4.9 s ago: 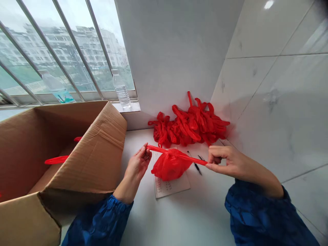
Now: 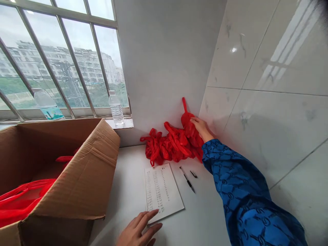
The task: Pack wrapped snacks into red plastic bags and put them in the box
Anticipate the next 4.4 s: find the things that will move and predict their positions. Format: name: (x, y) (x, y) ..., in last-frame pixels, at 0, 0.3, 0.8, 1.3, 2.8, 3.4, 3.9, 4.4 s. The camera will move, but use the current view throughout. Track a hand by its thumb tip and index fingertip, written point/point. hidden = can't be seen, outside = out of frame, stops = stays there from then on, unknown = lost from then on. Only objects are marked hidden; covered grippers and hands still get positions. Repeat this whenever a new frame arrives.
red plastic bag of snacks: (188, 122) (185, 123) (158, 191) (163, 197) (163, 206) (160, 205) (164, 208) (156, 186)
left hand: (149, 232)/(162, 225) (152, 240)/(164, 230) (133, 200)/(139, 194) (157, 215)/(159, 206) (159, 207)/(163, 198) (148, 195)/(150, 195) (157, 197)/(159, 184) (129, 168)/(129, 166)
right hand: (189, 118)/(189, 118) (190, 121)/(188, 120) (173, 181)/(170, 185) (168, 212)/(175, 217) (168, 202)/(167, 197) (178, 187)/(178, 193) (175, 189)/(175, 178) (201, 157)/(201, 159)

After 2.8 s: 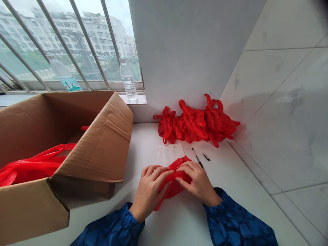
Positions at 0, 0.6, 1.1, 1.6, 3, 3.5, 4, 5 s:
red plastic bag of snacks: (173, 180) (170, 179) (174, 182) (167, 162) (174, 172) (171, 174) (171, 174) (173, 168)
left hand: (169, 180)/(174, 173) (158, 168)/(160, 169) (168, 172)/(170, 161) (140, 142)/(140, 140) (140, 201)/(158, 184) (144, 187)/(160, 183) (145, 175)/(156, 180) (165, 173)/(158, 176)
right hand: (178, 176)/(177, 172) (189, 165)/(189, 171) (187, 167)/(187, 157) (221, 139)/(221, 141) (198, 162)/(186, 163) (168, 175)/(166, 177) (168, 176)/(162, 174) (173, 170)/(170, 161)

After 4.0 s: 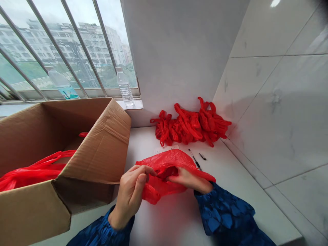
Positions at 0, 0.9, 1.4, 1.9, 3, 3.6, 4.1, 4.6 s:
dark maroon snack packet: hidden hidden hidden hidden hidden (162, 176) (169, 174) (169, 176)
left hand: (143, 174)/(154, 179) (162, 173)/(156, 177) (157, 170)/(156, 175) (155, 168)/(153, 176) (136, 170)/(147, 178) (132, 169)/(142, 178) (156, 172)/(156, 177) (159, 174)/(161, 171)
right hand: (165, 176)/(160, 174) (170, 169)/(167, 162) (173, 166)/(175, 166) (169, 168)/(166, 162) unknown

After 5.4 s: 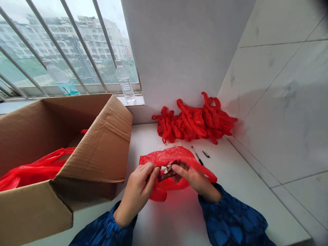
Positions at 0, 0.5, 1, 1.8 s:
red plastic bag of snacks: (172, 169) (168, 171) (168, 176) (171, 168)
left hand: (157, 169)/(151, 182) (139, 172)/(150, 184) (130, 172)/(145, 185) (157, 168)/(156, 175)

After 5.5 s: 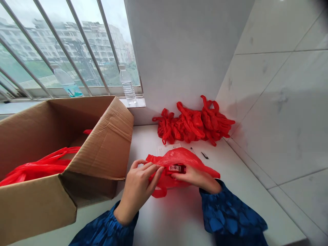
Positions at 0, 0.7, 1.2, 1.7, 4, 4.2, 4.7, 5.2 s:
red plastic bag of snacks: (175, 168) (177, 168) (177, 168) (176, 169) (172, 174) (171, 173) (170, 169) (168, 165)
left hand: (162, 170)/(163, 171) (162, 169)/(166, 162) (162, 169)/(165, 162) (157, 169)/(161, 163) (172, 147)/(170, 153) (175, 149)/(173, 152) (167, 143)/(169, 138) (162, 141)/(163, 141)
right hand: (171, 174)/(167, 168) (174, 177)/(169, 166) (174, 177)/(169, 167) (180, 170)/(177, 167) (166, 147)/(162, 135) (176, 133)/(167, 143) (174, 144)/(175, 144) (193, 152)/(203, 157)

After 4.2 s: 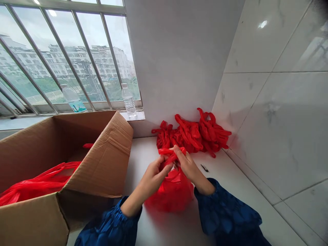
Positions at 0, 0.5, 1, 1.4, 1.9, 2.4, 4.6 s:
red plastic bag of snacks: (170, 189) (169, 185) (167, 180) (169, 176) (173, 181) (171, 183) (55, 161)
left hand: (174, 163)/(172, 166) (165, 157)/(168, 152) (161, 155)/(162, 155) (156, 152)/(157, 150) (170, 176)/(165, 162) (169, 179)/(166, 169) (22, 132)/(33, 144)
right hand: (174, 147)/(166, 157) (172, 157)/(173, 158) (191, 166)/(201, 171) (196, 172)/(205, 179) (177, 173)/(172, 163) (173, 178)/(171, 168) unknown

